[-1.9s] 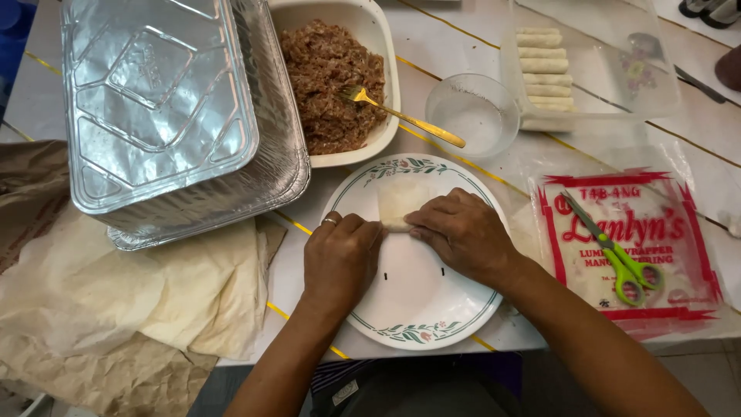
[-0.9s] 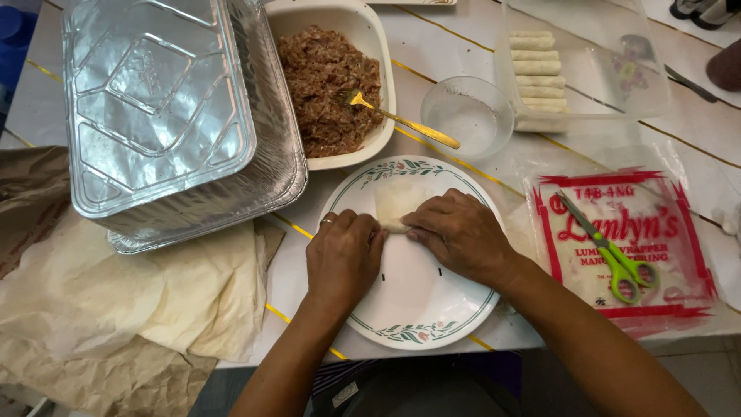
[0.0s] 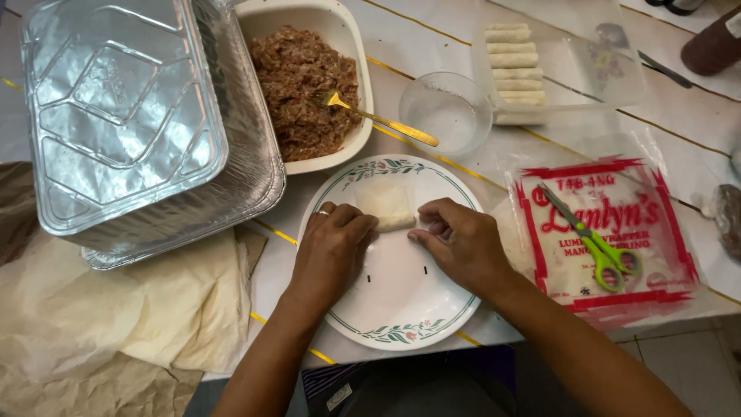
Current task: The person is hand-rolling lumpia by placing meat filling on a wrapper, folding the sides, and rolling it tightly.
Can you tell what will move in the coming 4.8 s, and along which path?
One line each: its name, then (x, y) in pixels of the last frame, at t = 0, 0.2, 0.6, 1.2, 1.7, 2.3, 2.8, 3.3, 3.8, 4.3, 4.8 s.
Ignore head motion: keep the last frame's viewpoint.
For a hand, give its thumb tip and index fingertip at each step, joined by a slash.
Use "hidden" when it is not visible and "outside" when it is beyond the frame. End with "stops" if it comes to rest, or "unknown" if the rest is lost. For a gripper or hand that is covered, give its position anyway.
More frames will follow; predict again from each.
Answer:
left hand: (372, 232)/(376, 227) (373, 232)/(375, 227) (372, 232)/(376, 225) (372, 231)/(380, 224) (373, 230)/(379, 226) (368, 232)/(370, 225) (364, 239)/(360, 201) (366, 230)/(369, 221) stops
right hand: (417, 234)/(420, 212) (414, 228)/(415, 206) (415, 223)/(410, 212) (416, 224)/(410, 200) (406, 223)/(401, 209) (401, 224)/(398, 214) (396, 222)/(395, 211) (395, 220)/(394, 209) (402, 220)/(396, 202) (405, 219)/(401, 198) (415, 216)/(412, 195)

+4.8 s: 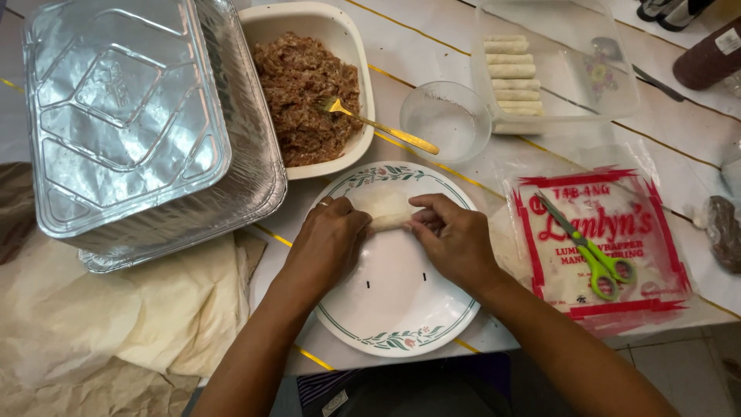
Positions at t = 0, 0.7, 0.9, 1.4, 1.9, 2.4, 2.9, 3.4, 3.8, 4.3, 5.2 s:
lumpia wrapper rolled around meat filling: (386, 215) (379, 218) (375, 217) (375, 218) (378, 216) (383, 214) (384, 215) (385, 231) (387, 238) stops
gold fork: (377, 126) (377, 126) (377, 126) (377, 126) (377, 126) (377, 126) (377, 126) (377, 126) (377, 126) (377, 126) (383, 98)
left hand: (363, 232)/(366, 228) (356, 244)/(359, 213) (356, 240)/(359, 224) (360, 231)/(359, 214) (361, 230)/(368, 222) (361, 228)/(368, 220) (360, 226)/(368, 219) (362, 244)/(368, 236) (363, 249)/(373, 241) stops
right hand: (415, 224)/(412, 203) (390, 225)/(387, 218) (389, 226)/(386, 219) (387, 223)/(385, 216) (393, 223)/(387, 212) (404, 226)/(400, 197) (403, 222)/(398, 212) (401, 240)/(398, 229) (407, 246)/(403, 237) (441, 194)/(445, 139) (447, 113)/(464, 115)

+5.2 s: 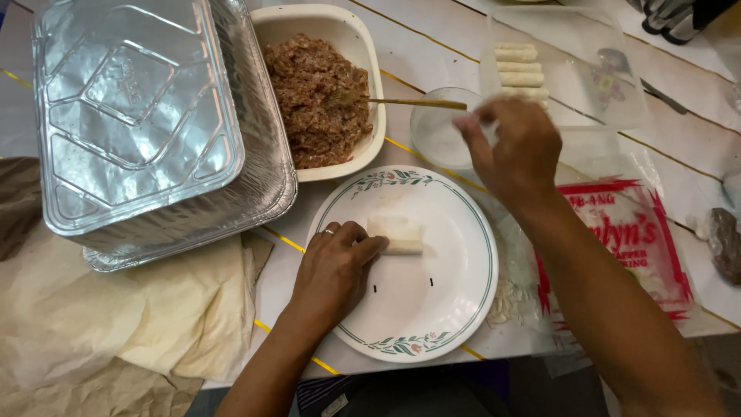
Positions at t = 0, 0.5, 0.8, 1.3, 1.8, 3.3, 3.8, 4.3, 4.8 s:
gold fork: (397, 102) (416, 112) (415, 112) (391, 100) (378, 107) stops
right hand: (461, 119)/(479, 121) (451, 161)/(456, 159) (454, 142)/(448, 126) (427, 101)/(432, 107) (459, 99)/(445, 91) (393, 294)/(367, 225) (412, 291)/(395, 220) (407, 300)/(383, 222) (405, 294)/(386, 221)

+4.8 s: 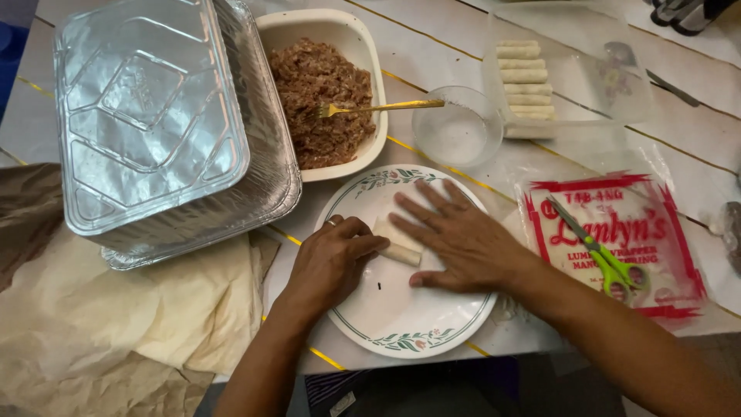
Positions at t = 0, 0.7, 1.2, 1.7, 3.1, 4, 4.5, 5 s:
left hand: (373, 249)/(387, 246) (375, 254)/(387, 252) (379, 264)/(389, 260) (375, 269)/(381, 256) (377, 262)/(385, 259) (378, 256)/(384, 255) (387, 254)/(395, 249) (387, 253)/(391, 252)
right hand: (407, 289)/(388, 218) (425, 291)/(414, 225) (405, 274)/(402, 261) (407, 268)/(406, 262) (415, 267)/(413, 258) (422, 266)/(416, 257) (419, 261)/(418, 255) (418, 260)/(415, 249)

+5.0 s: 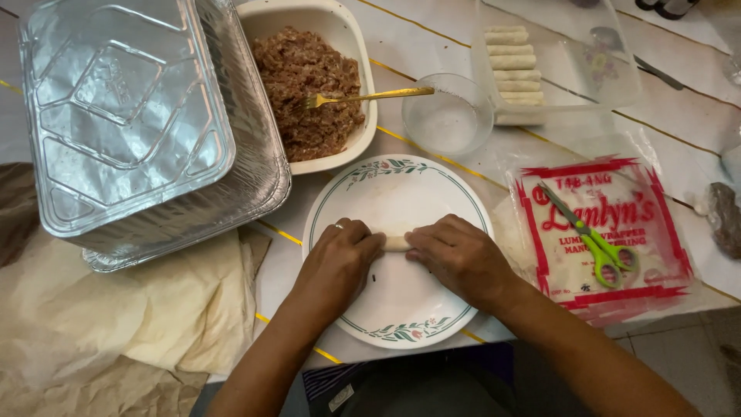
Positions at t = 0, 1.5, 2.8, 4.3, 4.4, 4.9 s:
lumpia wrapper rolled around meat filling: (396, 242) (393, 235) (394, 226) (411, 275) (413, 276) (416, 285)
left hand: (379, 245)/(383, 244) (379, 241)/(388, 226) (383, 230)/(388, 220) (394, 288)/(405, 262) (395, 290)/(406, 265) (408, 299)/(418, 271)
right hand: (411, 251)/(408, 240) (406, 241)/(401, 233) (400, 230)/(401, 216) (408, 302)/(412, 255) (409, 300)/(416, 256) (422, 300)/(426, 250)

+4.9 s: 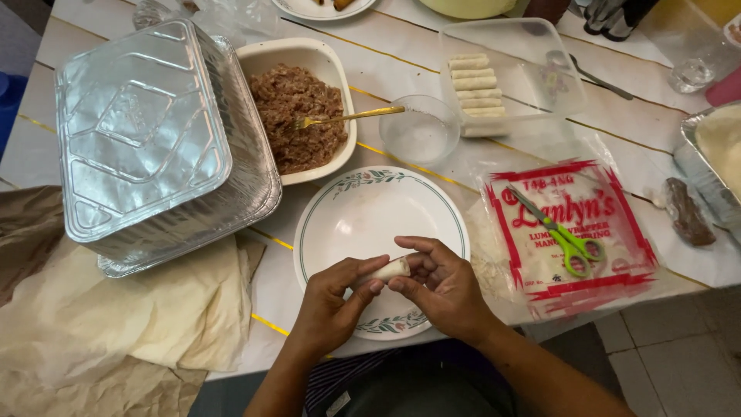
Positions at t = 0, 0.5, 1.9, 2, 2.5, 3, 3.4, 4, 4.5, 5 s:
lumpia wrapper rolled around meat filling: (388, 271) (391, 279) (464, 262) (464, 262) (467, 265) (484, 268) (489, 270) (490, 271) (480, 271) (466, 270)
green-handled scissors: (556, 231) (556, 231) (570, 235) (572, 232) (557, 287) (536, 304) (535, 304) (533, 306) (541, 292) (555, 261)
left hand: (380, 283)/(389, 258) (396, 290)/(400, 265) (470, 271)/(480, 250) (470, 270)/(480, 249) (477, 275)/(485, 254) (491, 276)/(502, 257) (499, 280)/(508, 260) (501, 281)/(512, 263) (489, 279)/(502, 261) (472, 276)/(482, 253)
right hand: (393, 284)/(396, 241) (409, 303)/(417, 249) (589, 266)/(588, 235) (593, 268)/(589, 236) (565, 337)/(560, 290) (552, 359)/(534, 314) (546, 356)/(531, 313) (545, 355)/(531, 313) (557, 339)/(542, 302) (573, 311)/(578, 271)

